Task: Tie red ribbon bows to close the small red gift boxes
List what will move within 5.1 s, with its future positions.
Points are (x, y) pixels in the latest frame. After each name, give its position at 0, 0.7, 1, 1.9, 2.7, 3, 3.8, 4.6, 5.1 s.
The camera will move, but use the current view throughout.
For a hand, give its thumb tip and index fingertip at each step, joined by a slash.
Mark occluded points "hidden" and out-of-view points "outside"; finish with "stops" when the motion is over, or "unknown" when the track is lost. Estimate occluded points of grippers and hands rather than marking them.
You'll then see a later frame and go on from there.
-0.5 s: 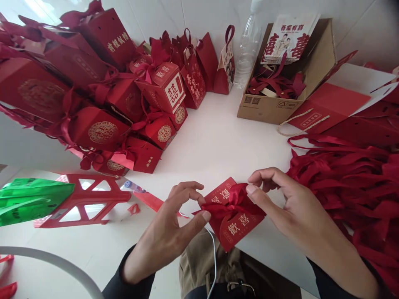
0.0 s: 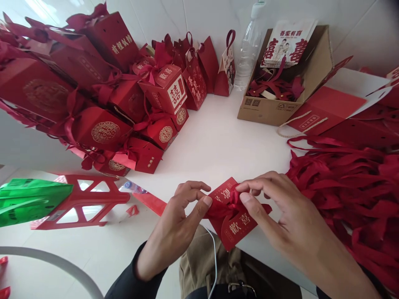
left hand: (209, 194)/(212, 211) (209, 200)/(210, 207) (209, 204)/(211, 208) (212, 211)/(214, 213) (205, 212)/(205, 212) (208, 221)/(206, 207) (200, 211)/(198, 219) (208, 209)/(206, 209) (208, 205)/(209, 210)
right hand: (246, 195)/(242, 196) (250, 187)/(250, 193) (250, 188)/(250, 192) (241, 194)/(243, 204) (244, 196)/(248, 207) (254, 198)/(247, 190) (265, 207)/(270, 218) (246, 193)/(245, 191) (241, 194)/(244, 195)

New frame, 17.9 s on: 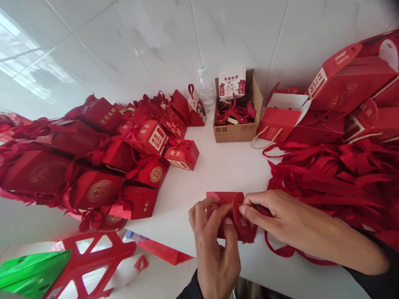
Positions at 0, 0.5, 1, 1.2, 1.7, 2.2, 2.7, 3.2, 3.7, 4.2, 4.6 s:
red satin ribbon: (269, 239) (267, 241) (262, 247) (262, 249) (223, 202) (211, 207) (207, 212) (213, 213) (244, 210) (252, 207) (250, 208)
left hand: (223, 218)/(235, 208) (216, 212)/(227, 217) (211, 222)/(201, 208) (208, 222)/(202, 209) (206, 222)/(201, 208) (202, 214)/(207, 214) (158, 215)/(156, 223) (152, 223)/(153, 236) unknown
right hand: (239, 208)/(250, 228) (234, 203)/(230, 198) (226, 206)/(226, 213) (223, 208)/(225, 216) (220, 205)/(218, 211) (216, 207)/(214, 213) (273, 228)/(270, 228) (260, 231)/(257, 210) (293, 212)/(289, 212) (282, 200)/(277, 198) (281, 199)/(277, 195)

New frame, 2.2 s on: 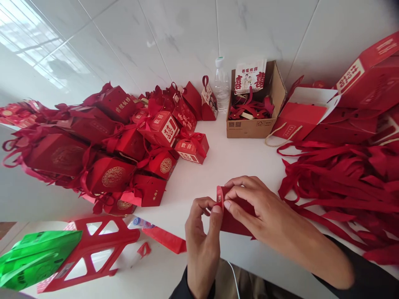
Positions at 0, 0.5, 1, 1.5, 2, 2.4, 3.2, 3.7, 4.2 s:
small red gift box: (236, 212) (238, 210) (237, 210) (240, 209) (249, 211) (247, 212) (256, 215) (257, 221) (253, 218)
red satin ribbon: (221, 199) (215, 205) (222, 206) (255, 205) (267, 202) (264, 203) (244, 193) (236, 192) (237, 197)
left hand: (214, 205)/(217, 206) (168, 204)/(165, 211) (162, 211)/(161, 222) unknown
right hand: (228, 199)/(225, 206) (287, 225)/(283, 225) (271, 228)/(267, 207) (312, 210)/(305, 210) (306, 195)/(298, 194) (305, 194)/(297, 191) (273, 203)/(264, 200) (249, 194)/(236, 178) (256, 192)/(247, 202)

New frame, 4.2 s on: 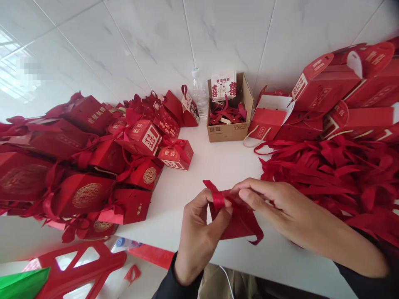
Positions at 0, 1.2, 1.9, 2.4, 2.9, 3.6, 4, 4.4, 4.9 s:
small red gift box: (237, 218) (236, 215) (233, 215) (233, 213) (232, 215) (232, 215) (233, 215) (232, 215) (236, 207)
red satin ribbon: (221, 199) (223, 205) (226, 211) (227, 207) (226, 211) (227, 211) (227, 211) (219, 213) (228, 209)
left hand: (229, 204)/(231, 207) (217, 212)/(223, 209) (187, 213)/(194, 212) (207, 214)/(207, 216) (197, 214)/(201, 216) (198, 213)/(204, 214) (221, 216)/(218, 208) (222, 217)/(224, 214) (213, 219)/(215, 223)
right hand: (236, 192)/(230, 203) (253, 203)/(263, 212) (259, 204)/(265, 209) (253, 202)/(256, 207) (257, 203)/(266, 214) (265, 199)/(260, 206) (252, 201)/(245, 194) (239, 205)/(237, 211) (246, 194)/(244, 197)

